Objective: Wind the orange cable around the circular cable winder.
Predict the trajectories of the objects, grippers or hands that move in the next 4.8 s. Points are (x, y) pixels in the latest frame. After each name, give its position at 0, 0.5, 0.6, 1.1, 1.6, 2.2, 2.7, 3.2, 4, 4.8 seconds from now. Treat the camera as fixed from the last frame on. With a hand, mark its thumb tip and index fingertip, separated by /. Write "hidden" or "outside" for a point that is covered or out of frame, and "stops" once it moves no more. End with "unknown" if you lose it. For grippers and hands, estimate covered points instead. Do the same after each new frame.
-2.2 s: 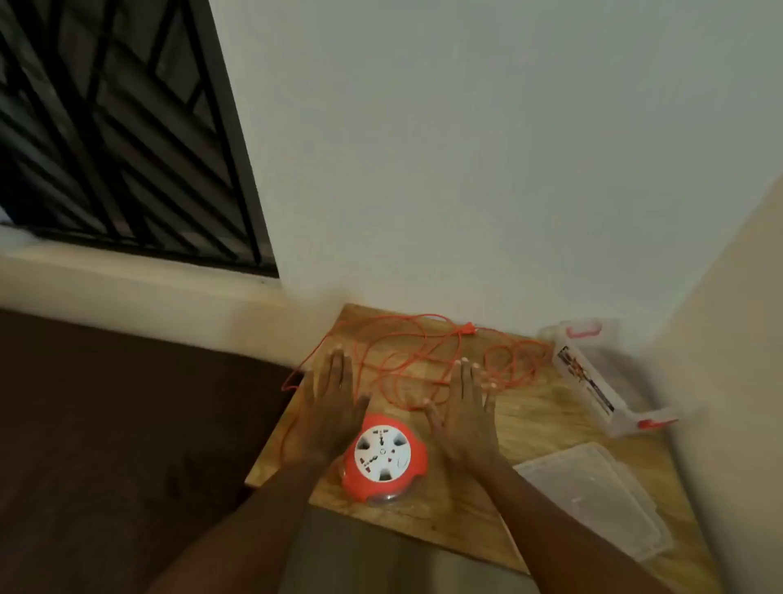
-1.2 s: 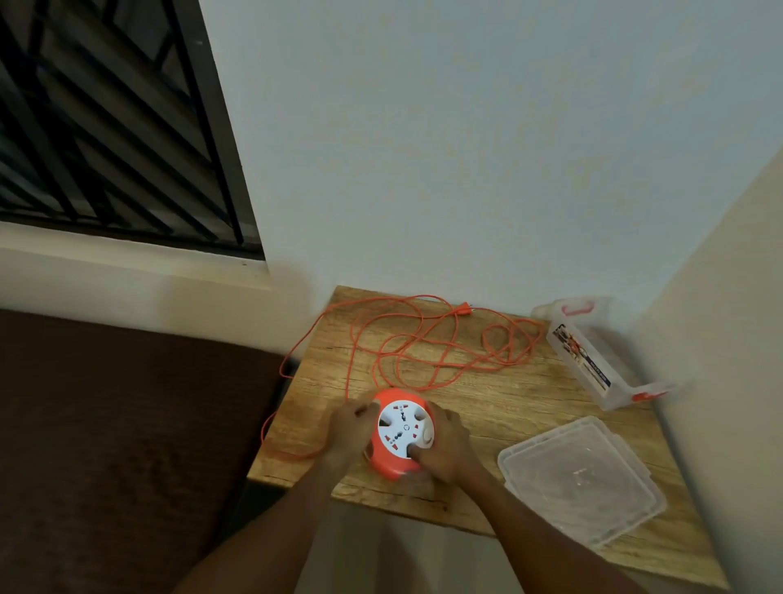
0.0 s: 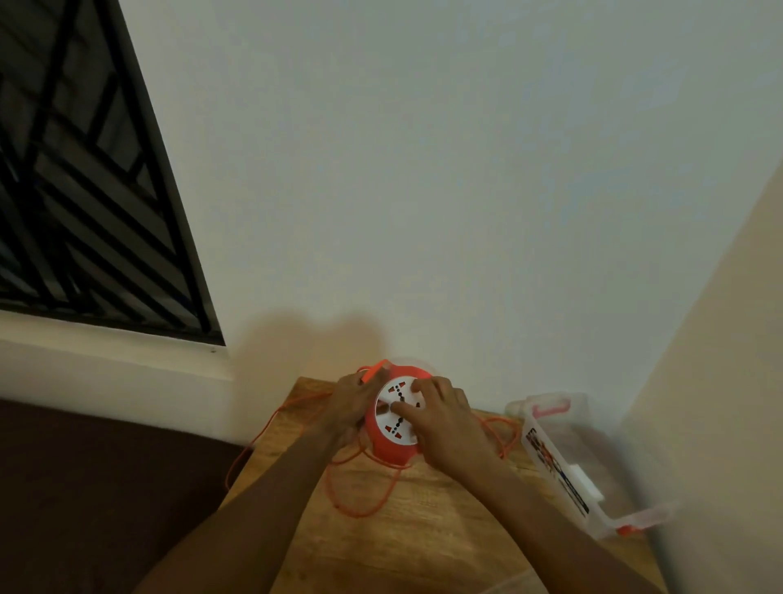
round red and white cable winder: (399, 413) (387, 381) (388, 383) (397, 392) (389, 393) (371, 402) (360, 412) (358, 404) (375, 408) (370, 453)
orange cable: (357, 472) (357, 453) (357, 452) (349, 460) (335, 463) (329, 463) (317, 463) (320, 463) (331, 482) (314, 505)
left hand: (389, 365)/(392, 376) (387, 334)/(388, 352) (390, 335)/(391, 353) (393, 343)/(395, 357) (383, 344)/(383, 363) (370, 347)/(372, 372) (374, 354)/(377, 379) (378, 350)/(379, 370) (370, 366)/(375, 387) (379, 397)/(384, 412)
right hand: (415, 444)/(396, 405) (397, 400)/(381, 369) (399, 406)/(382, 370) (385, 403)/(401, 362) (381, 401)/(415, 373) (392, 427)/(361, 398) (393, 440)/(354, 427) (385, 422)/(356, 406) (362, 408)/(386, 375) (386, 476)/(359, 440)

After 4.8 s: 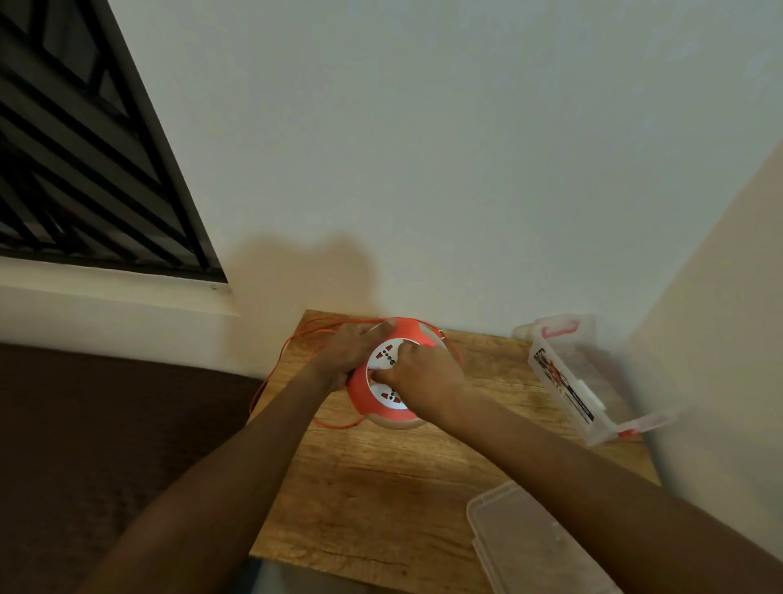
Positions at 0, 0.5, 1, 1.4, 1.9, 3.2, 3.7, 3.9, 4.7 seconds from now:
round red and white cable winder: (391, 372) (401, 353) (391, 343) (388, 357) (385, 332) (407, 393) (404, 357) (403, 343) (388, 338)
orange cable: (336, 423) (324, 330) (339, 401) (335, 404) (339, 400) (371, 308) (317, 344) (321, 330) (308, 331)
left hand: (395, 321)/(399, 336) (379, 314)/(387, 328) (375, 296)/(385, 314) (389, 305)/(396, 324) (375, 289)/(378, 318) (403, 340)/(404, 358) unknown
right hand: (405, 394)/(376, 363) (389, 348)/(408, 335) (412, 374)/(385, 353) (401, 378)/(377, 364) (372, 335)/(397, 305) (418, 250)/(397, 237) (351, 308)/(342, 306) (421, 356)/(404, 345) (381, 328)/(400, 321)

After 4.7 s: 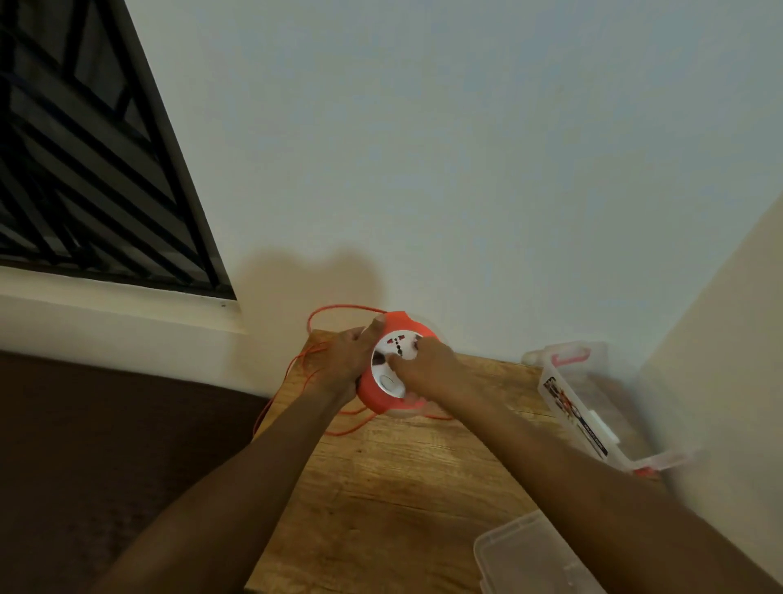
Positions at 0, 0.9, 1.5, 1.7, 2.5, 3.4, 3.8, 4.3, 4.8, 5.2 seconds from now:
round red and white cable winder: (396, 364) (388, 366) (388, 364) (387, 363) (391, 378) (387, 371) (395, 380) (383, 363) (391, 366) (390, 368)
orange cable: (316, 355) (326, 421) (327, 423) (329, 425) (324, 425) (320, 423) (322, 428) (319, 416) stops
left hand: (380, 323)/(385, 336) (380, 315)/(386, 334) (383, 316)/(391, 334) (387, 315)/(393, 336) (387, 324)/(392, 344) (378, 318)/(383, 334) (393, 326)/(397, 346) (380, 311)/(387, 323) (388, 311)/(397, 328) (391, 310)/(395, 332)
right hand: (390, 354)/(408, 347) (414, 391)/(370, 378) (392, 385)/(377, 342) (381, 378)/(387, 337) (419, 389)/(370, 388) (427, 387)/(377, 381) (429, 392)/(380, 387) (375, 375)/(380, 327) (421, 382)/(371, 378) (409, 378)/(372, 355)

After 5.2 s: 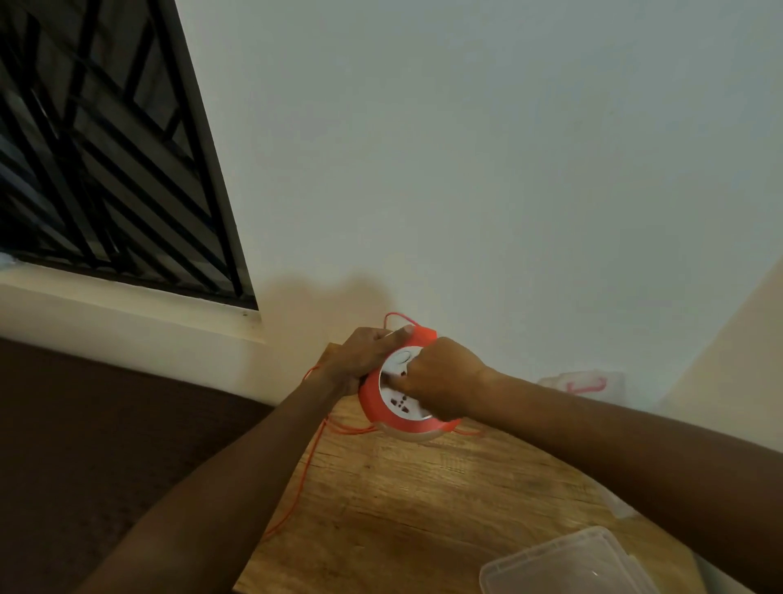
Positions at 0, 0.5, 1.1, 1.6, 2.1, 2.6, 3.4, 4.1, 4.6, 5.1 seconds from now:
orange cable: (333, 426) (336, 427) (338, 431) (342, 434) (341, 441) (339, 443) (342, 443) stops
right hand: (422, 395)/(388, 369) (402, 390)/(396, 346) (445, 398)/(389, 395) (401, 396)/(403, 346) (443, 405)/(397, 399) (417, 403)/(397, 364) (446, 414)/(400, 401) (406, 382)/(415, 340) (431, 402)/(397, 371) (434, 401)/(404, 379)

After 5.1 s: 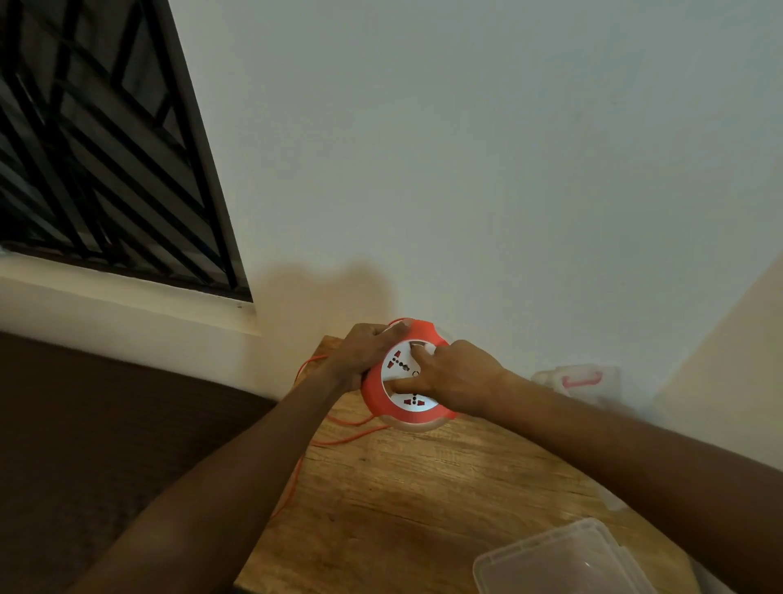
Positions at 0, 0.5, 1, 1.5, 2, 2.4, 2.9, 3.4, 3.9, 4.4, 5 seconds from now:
round red and white cable winder: (410, 375) (416, 355) (408, 378) (423, 389) (426, 375) (416, 381) (412, 380) (412, 377) (405, 387) (406, 378) (401, 394)
orange cable: (339, 434) (348, 432) (335, 436) (350, 436) (358, 427) (346, 427) (344, 428) (348, 432) (333, 427) (330, 326) (322, 428)
left hand: (403, 323)/(407, 344) (409, 308)/(407, 337) (406, 328)/(407, 349) (432, 337)/(431, 358) (418, 329)/(423, 347) (415, 331)/(418, 347) (414, 331)/(416, 351) (407, 329)/(412, 349) (406, 333)/(410, 356) (401, 330)/(411, 348) (396, 339)/(404, 353)
right hand: (428, 395)/(398, 372) (398, 357)/(423, 326) (440, 415)/(395, 382) (437, 416)/(408, 370) (424, 379)/(441, 354) (442, 417)/(400, 390) (420, 407)/(402, 357) (417, 406)/(410, 354) (429, 407)/(384, 374) (397, 379)/(419, 354) (431, 426)/(382, 403)

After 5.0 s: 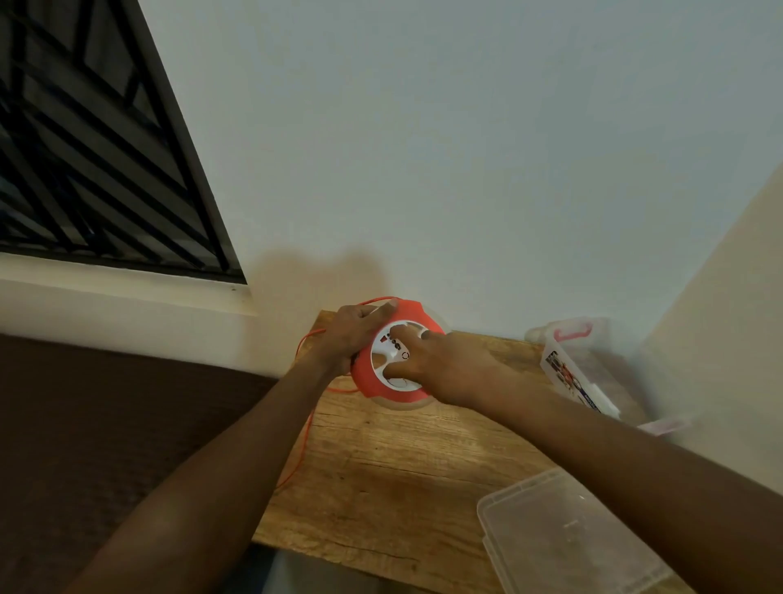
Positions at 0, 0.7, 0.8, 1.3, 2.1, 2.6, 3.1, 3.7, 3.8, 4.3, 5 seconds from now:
round red and white cable winder: (399, 354) (399, 375) (401, 374) (399, 368) (396, 365) (398, 362) (399, 356) (399, 355) (399, 357) (400, 364) (406, 354)
orange cable: (325, 391) (317, 399) (318, 395) (306, 338) (312, 404) (306, 335) (317, 329) (305, 312) (309, 309) (348, 287) (289, 372)
left hand: (390, 302)/(399, 316) (403, 315)/(406, 330) (404, 316)/(408, 332) (398, 317)/(404, 335) (399, 310)/(400, 330) (406, 308)/(407, 330) (400, 307)/(403, 324) (389, 305)/(393, 324) (392, 305)/(396, 323) (407, 310)/(406, 333) (398, 308)/(401, 322)
right hand: (429, 382)/(381, 363) (448, 387)/(396, 390) (442, 384)/(399, 387) (422, 377)/(373, 358) (439, 389)/(396, 387) (433, 379)/(387, 367) (403, 380)/(383, 334) (433, 378)/(399, 366) (434, 373)/(398, 369) (438, 382)/(387, 376) (428, 371)/(417, 338)

